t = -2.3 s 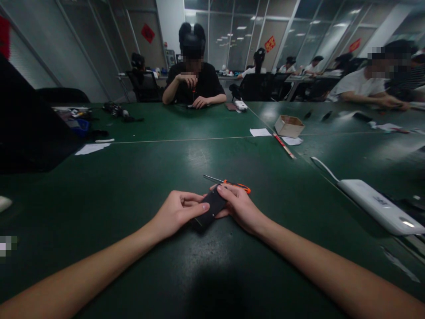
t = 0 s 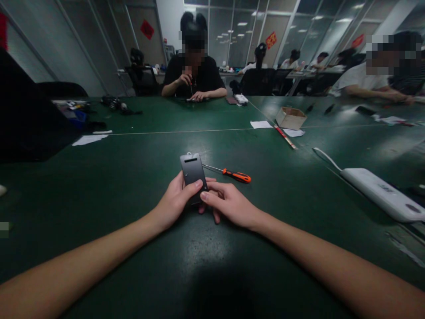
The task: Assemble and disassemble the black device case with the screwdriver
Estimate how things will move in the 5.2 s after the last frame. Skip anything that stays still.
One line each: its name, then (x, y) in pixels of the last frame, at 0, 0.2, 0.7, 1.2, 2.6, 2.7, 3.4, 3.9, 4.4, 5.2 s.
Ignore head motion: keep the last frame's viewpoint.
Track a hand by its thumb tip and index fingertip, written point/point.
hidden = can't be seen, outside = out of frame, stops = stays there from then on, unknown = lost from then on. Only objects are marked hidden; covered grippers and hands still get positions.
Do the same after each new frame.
black device case with green circuit board: (194, 177) (187, 175) (187, 175) (177, 167) (180, 170) (180, 170) (180, 169) (182, 170) (186, 171) (186, 170)
flat black case cover: (194, 176) (187, 172) (187, 174) (180, 167) (186, 172) (186, 173) (185, 171) (185, 171) (190, 174) (192, 175)
orange and black screwdriver: (228, 173) (228, 173) (225, 181) (222, 190) (222, 194) (223, 193) (219, 192) (225, 181) (218, 188) (218, 192)
left hand: (202, 180)/(206, 175) (194, 171)/(198, 176) (203, 190)/(194, 176) (194, 180)/(184, 165) (194, 183)/(182, 162) (194, 182)/(183, 162) (194, 182)/(183, 162) (192, 170)/(188, 165) (194, 172)/(190, 168) (195, 176)/(190, 169)
right hand: (199, 194)/(195, 199) (207, 195)/(214, 207) (227, 186)/(223, 180) (222, 194)/(215, 188) (224, 204)/(211, 193) (222, 203)/(211, 192) (221, 197)/(208, 193) (224, 185)/(215, 179) (216, 192)/(206, 187) (219, 196)/(207, 191)

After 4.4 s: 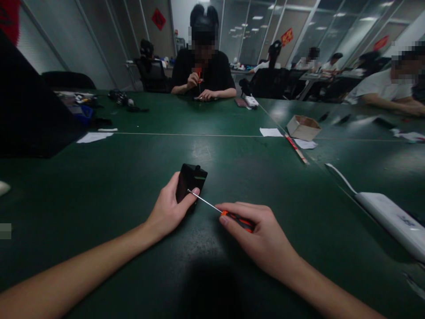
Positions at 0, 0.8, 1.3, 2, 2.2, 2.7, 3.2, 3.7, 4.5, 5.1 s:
black device case with green circuit board: (190, 184) (191, 183) (192, 183) (192, 183) (192, 183) (193, 182) (193, 182) (193, 182) (197, 186) (208, 198)
flat black case cover: (194, 188) (196, 189) (197, 189) (198, 189) (198, 189) (199, 189) (199, 189) (199, 189) (200, 184) (208, 200)
orange and black screwdriver: (224, 214) (224, 216) (228, 215) (226, 217) (227, 217) (227, 219) (226, 222) (227, 218) (231, 199) (237, 204)
left hand: (199, 187)/(195, 181) (200, 191)/(194, 182) (201, 192)/(195, 180) (200, 193)/(195, 179) (201, 193)/(196, 180) (201, 192)/(196, 178) (201, 193)/(196, 178) (201, 193)/(196, 179) (203, 192)/(208, 181) (204, 199)/(205, 184)
right hand: (222, 216)/(211, 208) (224, 220)/(211, 213) (229, 216)/(218, 205) (226, 220)/(213, 212) (231, 225)/(217, 212) (224, 220)/(212, 211) (221, 224)/(206, 214) (235, 229)/(214, 209) (213, 216)/(220, 196) (226, 217)/(226, 193)

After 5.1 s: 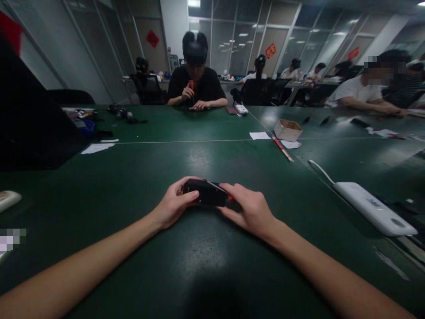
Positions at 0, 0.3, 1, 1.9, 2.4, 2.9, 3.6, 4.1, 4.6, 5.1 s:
black device case with green circuit board: (205, 193) (203, 205) (198, 214) (201, 216) (203, 226) (196, 222) (186, 239) (187, 230) (183, 234) (183, 233)
flat black case cover: (205, 195) (203, 204) (200, 214) (202, 216) (204, 226) (197, 222) (186, 242) (188, 232) (184, 235) (184, 233)
orange and black screwdriver: (229, 196) (226, 215) (232, 178) (249, 190) (250, 182) (248, 200) (248, 219) (246, 217) (245, 215) (246, 230)
left hand: (201, 193)/(201, 182) (206, 211)/(211, 197) (207, 202)/(211, 191) (212, 204)/(212, 190) (217, 220)/(218, 205) (214, 211)/(216, 203) (204, 247)/(215, 236) (209, 207)/(214, 218) (207, 209)/(211, 221) (205, 209)/(210, 220)
right hand: (221, 208)/(219, 188) (218, 218)/(214, 196) (235, 181)/(238, 174) (254, 189)/(271, 189) (252, 165)/(262, 166) (267, 212)/(251, 207) (249, 217)/(240, 223) unknown

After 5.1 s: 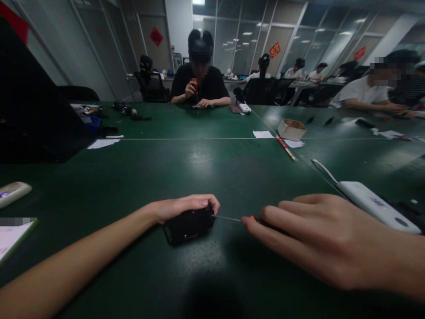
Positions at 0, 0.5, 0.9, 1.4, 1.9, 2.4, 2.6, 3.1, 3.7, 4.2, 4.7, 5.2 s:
black device case with green circuit board: (189, 225) (189, 224) (189, 225) (189, 225) (187, 226) (186, 224) (187, 224) (188, 222) (187, 219) (192, 208) (195, 201) (196, 201)
flat black case cover: (190, 225) (190, 224) (189, 225) (189, 225) (188, 226) (186, 224) (187, 224) (189, 221) (188, 218) (193, 206) (197, 199) (197, 199)
orange and black screwdriver: (252, 221) (239, 217) (261, 209) (255, 221) (250, 210) (247, 214) (248, 217) (239, 208) (253, 213) (233, 210) (235, 201) (237, 205)
left hand: (211, 202)/(215, 214) (208, 195)/(215, 212) (207, 202)/(215, 210) (209, 203)/(215, 212) (208, 198)/(215, 213) (206, 201)/(213, 211) (207, 197)/(213, 210) (205, 193)/(214, 209) (203, 188)/(212, 206) (201, 176)/(212, 195) (198, 173)/(213, 190) (200, 175)/(210, 181)
right hand: (270, 228)/(251, 223) (236, 217)/(227, 218) (257, 214)/(248, 208) (263, 227)/(249, 225) (246, 216)/(240, 217) (244, 218)/(237, 216) (255, 221)/(240, 215) (236, 211)/(227, 208) (259, 220)/(244, 210) (232, 212)/(224, 209) (236, 206)/(227, 201) (242, 210)/(233, 202)

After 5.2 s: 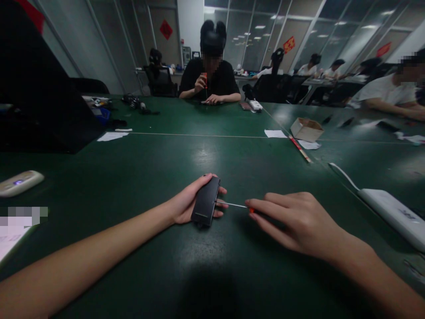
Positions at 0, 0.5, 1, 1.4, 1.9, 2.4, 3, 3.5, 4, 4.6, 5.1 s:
black device case with green circuit board: (205, 201) (201, 197) (200, 196) (200, 197) (198, 196) (194, 196) (202, 201) (203, 203) (201, 204) (199, 203) (197, 223)
flat black case cover: (207, 199) (203, 196) (201, 194) (201, 196) (199, 195) (195, 195) (202, 200) (203, 202) (201, 202) (196, 197) (194, 216)
orange and black screwdriver: (252, 209) (248, 214) (243, 214) (245, 211) (241, 212) (238, 212) (237, 219) (237, 218) (239, 220) (246, 197) (260, 211)
left hand: (211, 174)/(220, 181) (205, 170)/(211, 169) (201, 168)/(208, 169) (205, 173)/(209, 171) (200, 172)/(207, 174) (194, 172)/(204, 176) (205, 173)/(213, 179) (212, 173)/(219, 182) (214, 175)/(221, 184) (212, 173)/(218, 181) unknown
right hand: (258, 215)/(246, 206) (253, 220)/(246, 211) (248, 221)/(241, 212) (243, 212)/(236, 213) (248, 220)/(238, 212) (243, 217)/(235, 210) (235, 226)/(226, 224) (244, 221)/(235, 217) (237, 225)/(232, 225) (242, 203)/(238, 197) (209, 229)/(201, 205)

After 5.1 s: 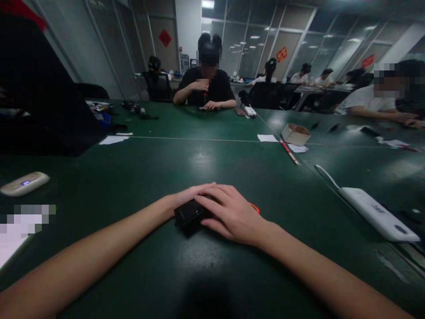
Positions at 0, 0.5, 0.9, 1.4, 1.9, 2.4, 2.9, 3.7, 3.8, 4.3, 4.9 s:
black device case with green circuit board: (195, 216) (197, 218) (215, 199) (214, 188) (205, 186) (209, 191) stops
flat black case cover: (193, 211) (199, 213) (220, 193) (236, 183) (230, 193) (233, 197) (234, 194) (232, 196) (231, 196) (230, 198) (231, 200)
right hand: (206, 222)/(199, 201) (212, 219)/(204, 203) (225, 201)/(225, 183) (236, 189)/(230, 184) (239, 186)/(220, 188) (238, 186)/(221, 189) (238, 185)/(225, 185) (235, 188)/(226, 189) (235, 191)/(226, 189) (234, 194)/(226, 189) (233, 194)/(225, 191)

